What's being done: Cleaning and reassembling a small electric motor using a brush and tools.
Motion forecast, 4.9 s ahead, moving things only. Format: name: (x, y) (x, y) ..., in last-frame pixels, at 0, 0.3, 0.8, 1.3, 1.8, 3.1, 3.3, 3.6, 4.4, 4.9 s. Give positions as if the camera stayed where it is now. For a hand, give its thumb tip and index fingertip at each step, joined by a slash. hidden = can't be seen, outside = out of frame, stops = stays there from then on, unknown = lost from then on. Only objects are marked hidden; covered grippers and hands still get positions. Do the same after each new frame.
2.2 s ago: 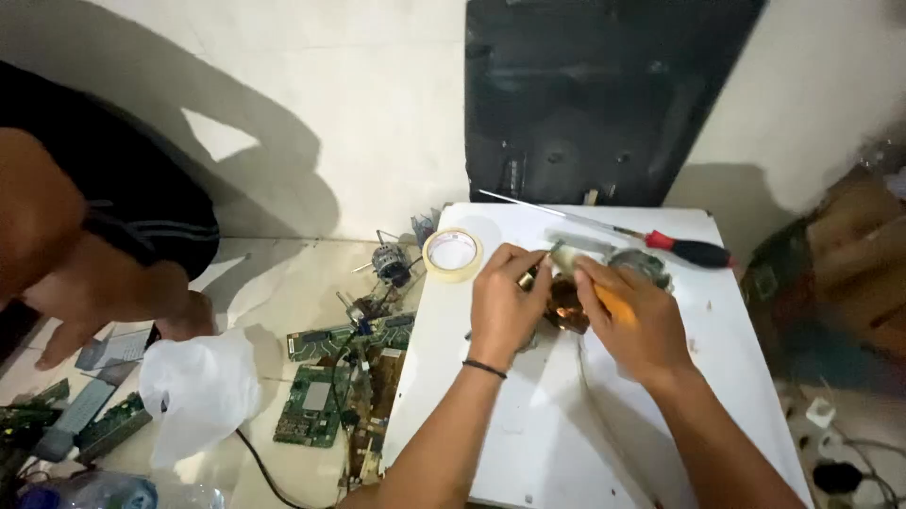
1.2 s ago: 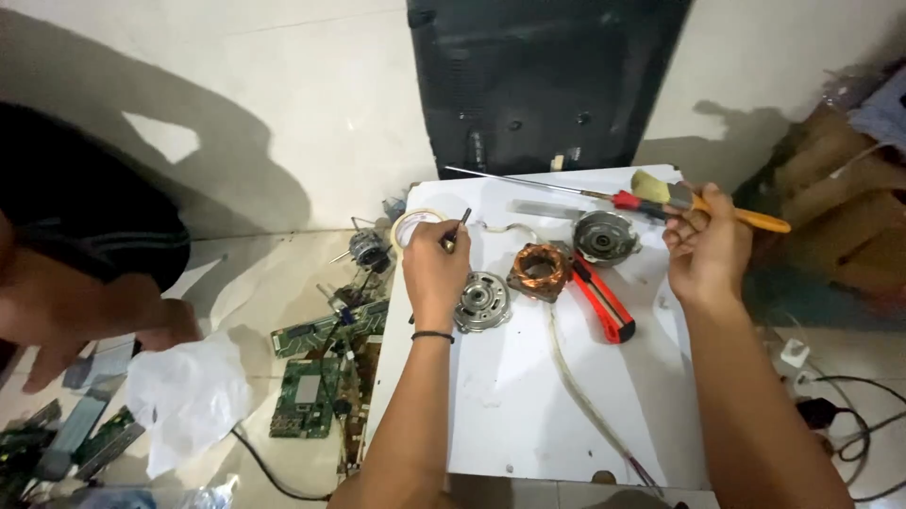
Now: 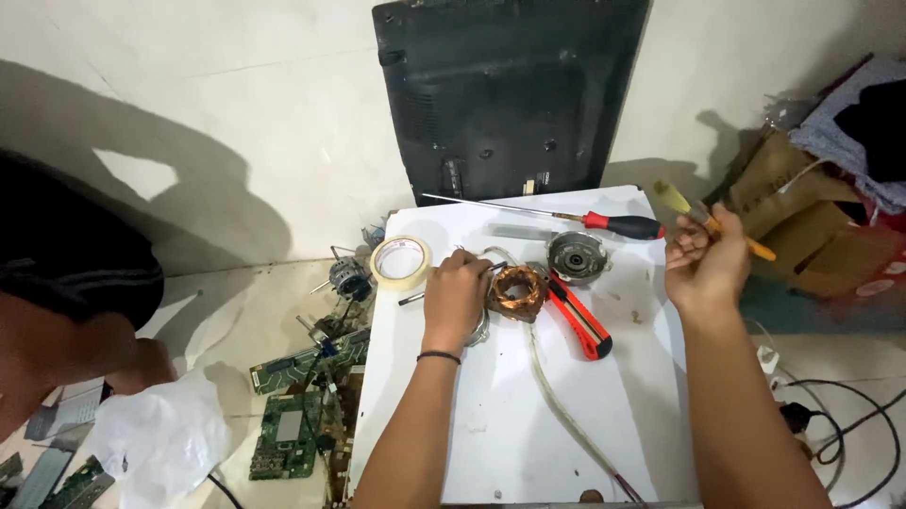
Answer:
orange-handled paintbrush: (712, 223) (712, 225) (632, 229) (619, 223) (603, 251) (542, 294) (556, 282) (554, 268) (525, 298) (537, 291)
motor rotor with steel shaft: (459, 281) (433, 290) stops
round metal motor end cap: (576, 257) (576, 257) (576, 257) (566, 239) (491, 268) (480, 271) (497, 285) (497, 272) (481, 271) (483, 272)
left hand: (487, 275)/(488, 267) (427, 230)/(440, 222) (412, 238)/(412, 222) (466, 249)/(467, 231) (450, 254)/(483, 247) (443, 247)/(483, 240) (463, 259)/(497, 256) (462, 246)/(493, 246) (443, 249)/(478, 247) (443, 247)/(480, 243)
right hand: (720, 209)/(703, 220) (718, 208)/(702, 221) (608, 251)/(633, 272) (592, 239)/(603, 236) (585, 232)/(567, 239) (510, 304)/(506, 284) (522, 282)/(524, 254) (524, 263)/(525, 237) (509, 299)/(494, 261) (516, 283)/(507, 253)

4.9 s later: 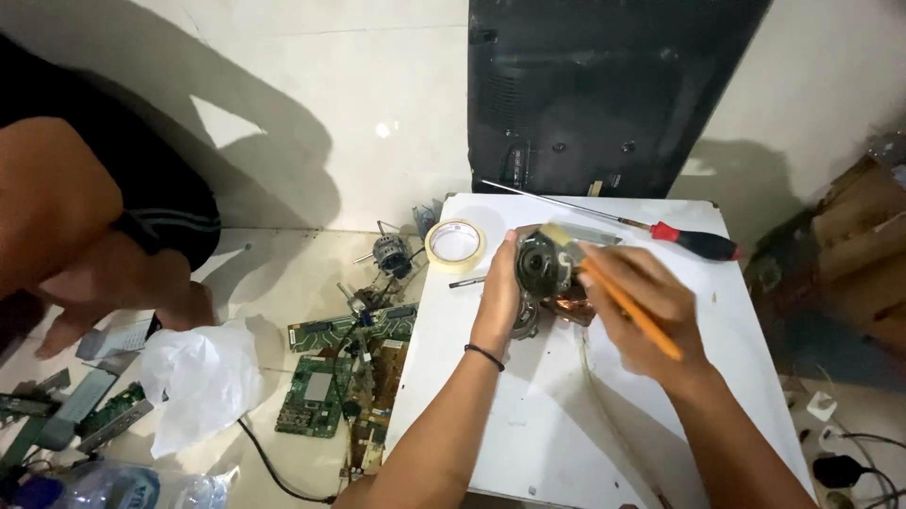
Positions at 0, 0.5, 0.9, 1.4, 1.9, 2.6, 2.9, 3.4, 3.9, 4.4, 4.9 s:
orange-handled paintbrush: (612, 290) (618, 277) (612, 287) (641, 260) (673, 245) (610, 295) (623, 280) (648, 267) (689, 251) (691, 250) (658, 251)
round metal motor end cap: (542, 264) (540, 263) (537, 263) (535, 261) (531, 253) (532, 229) (541, 233) (549, 236) (560, 245) stops
left hand: (508, 233)/(543, 235) (511, 233)/(550, 239) (509, 233)/(546, 237) (509, 232)/(546, 234) (535, 243)/(518, 239) (512, 232)/(517, 238) (530, 240)/(532, 246) (542, 242)/(540, 248) (551, 255)/(547, 257) (549, 252)/(547, 251) (544, 247)/(546, 252)
right hand: (589, 279)/(585, 247) (588, 271)/(582, 241) (579, 293)/(566, 278) (619, 264)/(602, 262) (668, 235)/(662, 248) (578, 293)/(571, 270) (590, 277)/(580, 256) (617, 265)/(602, 247) (661, 239)/(649, 215) (670, 241)/(649, 222) (629, 242)/(622, 224)

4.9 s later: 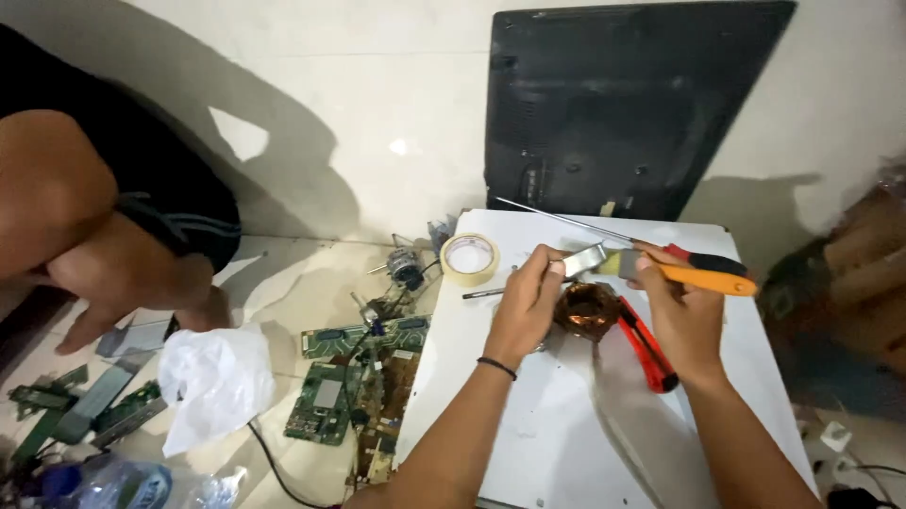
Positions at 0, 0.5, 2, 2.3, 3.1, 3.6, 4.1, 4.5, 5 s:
orange-handled paintbrush: (672, 273) (688, 266) (694, 265) (688, 266) (684, 270) (683, 271) (678, 275) (678, 275) (667, 274)
round metal motor end cap: (578, 262) (576, 275) (559, 260) (573, 261) (573, 257) (564, 260) (565, 273) stops
left hand: (560, 264)/(562, 269) (572, 282)/(556, 278) (551, 258)/(553, 260) (557, 261)/(558, 261) (552, 259)/(555, 265) (544, 258)/(543, 270) (545, 276)/(550, 283) stops
right hand: (644, 263)/(638, 245) (658, 258)/(656, 241) (666, 254)/(663, 238) (661, 258)/(649, 239) (658, 263)/(655, 246) (657, 261)/(647, 246) (649, 268)/(642, 253) (665, 274)/(651, 257) (643, 272)/(639, 256)

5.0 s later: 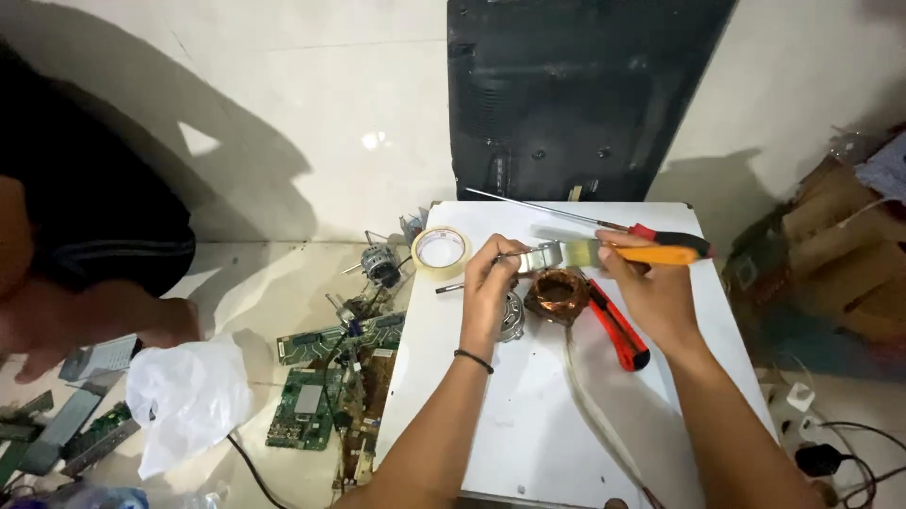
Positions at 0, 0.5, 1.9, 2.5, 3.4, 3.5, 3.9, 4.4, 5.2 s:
orange-handled paintbrush: (630, 254) (638, 254) (647, 250) (632, 259) (656, 249) (658, 245) (675, 259) (664, 258) (594, 301)
round metal motor end cap: (535, 259) (532, 260) (536, 252) (530, 266) (534, 262) (527, 259) (524, 259) (522, 264) (542, 280)
left hand: (517, 262)/(519, 269) (514, 264)/(516, 269) (509, 243)/(524, 250) (528, 257)/(527, 267) (502, 243)/(518, 241) (490, 240)/(511, 238) (519, 249)/(513, 249) (513, 258)/(511, 244) (552, 283)/(534, 257)
right hand: (607, 254)/(603, 239) (613, 253)/(601, 238) (623, 242)/(609, 227) (621, 261)/(612, 246) (627, 242)/(614, 229) (634, 238)/(621, 227) (660, 250)/(643, 233) (638, 247)/(629, 234) (573, 315)/(583, 277)

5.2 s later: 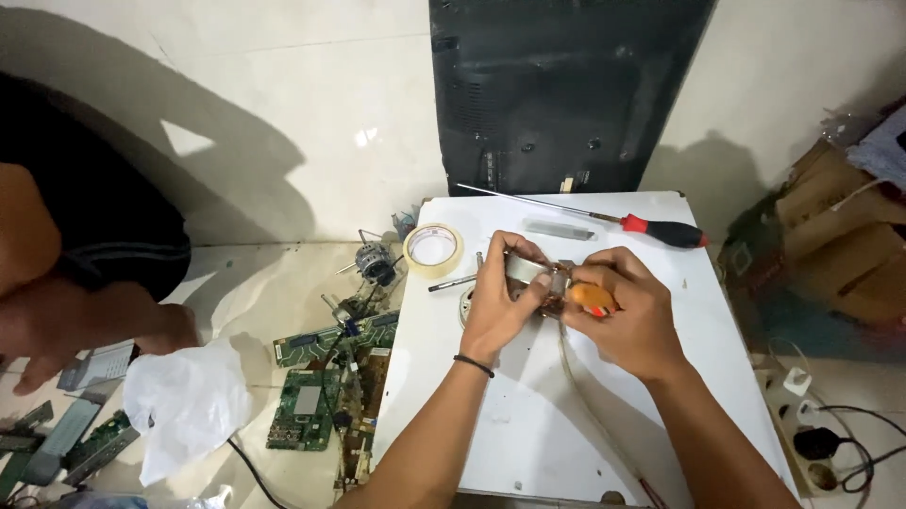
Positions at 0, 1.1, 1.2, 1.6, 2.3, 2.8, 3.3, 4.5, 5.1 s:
orange-handled paintbrush: (587, 296) (595, 298) (601, 296) (574, 325) (605, 313) (614, 287) (611, 313) (575, 270) (329, 319)
round metal motor end cap: (535, 276) (539, 275) (535, 275) (548, 253) (527, 272) (532, 275) (543, 287) (492, 270) (281, 324)
left hand: (544, 279)/(526, 253) (548, 275)/(520, 258) (545, 272)/(519, 253) (530, 256)/(535, 220) (493, 242)/(533, 239) (509, 245)/(547, 244) (517, 249)/(554, 254) (463, 241)/(499, 238) (227, 321)/(262, 291)
right hand: (567, 310)/(576, 271) (567, 304)/(576, 281) (567, 300)/(572, 278) (551, 305)/(553, 282) (569, 297)/(570, 275) (586, 269)/(587, 266) (556, 305)/(550, 299) (537, 254)/(532, 245) (291, 323)/(294, 317)

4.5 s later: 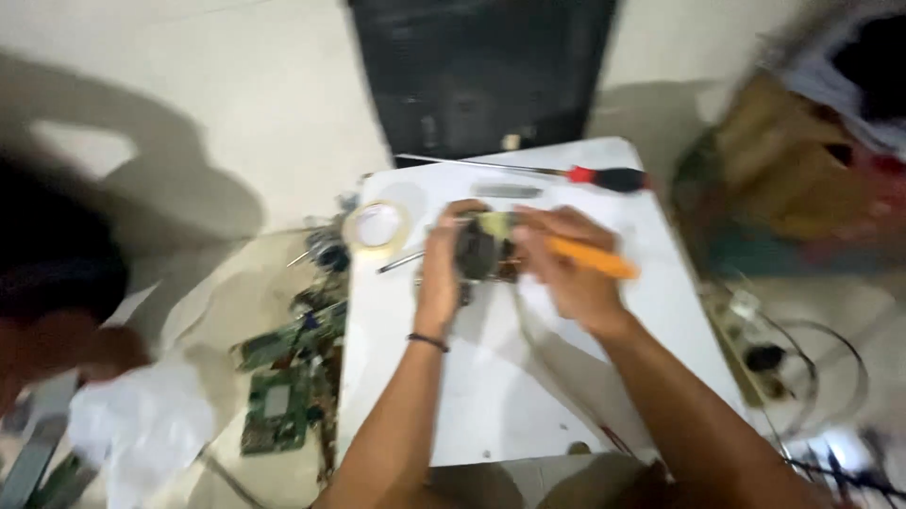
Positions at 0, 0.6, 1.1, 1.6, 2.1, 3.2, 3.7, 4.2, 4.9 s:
orange-handled paintbrush: (561, 246) (307, 298) (340, 273) (517, 230) (570, 228) (549, 263) (563, 253) (627, 196) (624, 185)
round metal motor end cap: (477, 247) (256, 305) (277, 273) (453, 226) (476, 229) (478, 241) (487, 238) (473, 226) (609, 203)
left hand: (447, 217)/(484, 214) (198, 301)/(236, 270) (226, 267)/(265, 244) (414, 194)/(450, 191) (444, 196)/(482, 196) (451, 210)/(482, 201) (461, 210)/(492, 205) (437, 199)/(479, 191) (504, 223)/(503, 211)
right hand: (522, 230)/(517, 221) (267, 303)/(270, 297) (303, 272)/(295, 259) (478, 211)/(473, 193) (540, 211)/(532, 199) (500, 263)/(496, 247) (516, 248)/(515, 220) (591, 201)/(582, 204) (585, 220)/(636, 176)

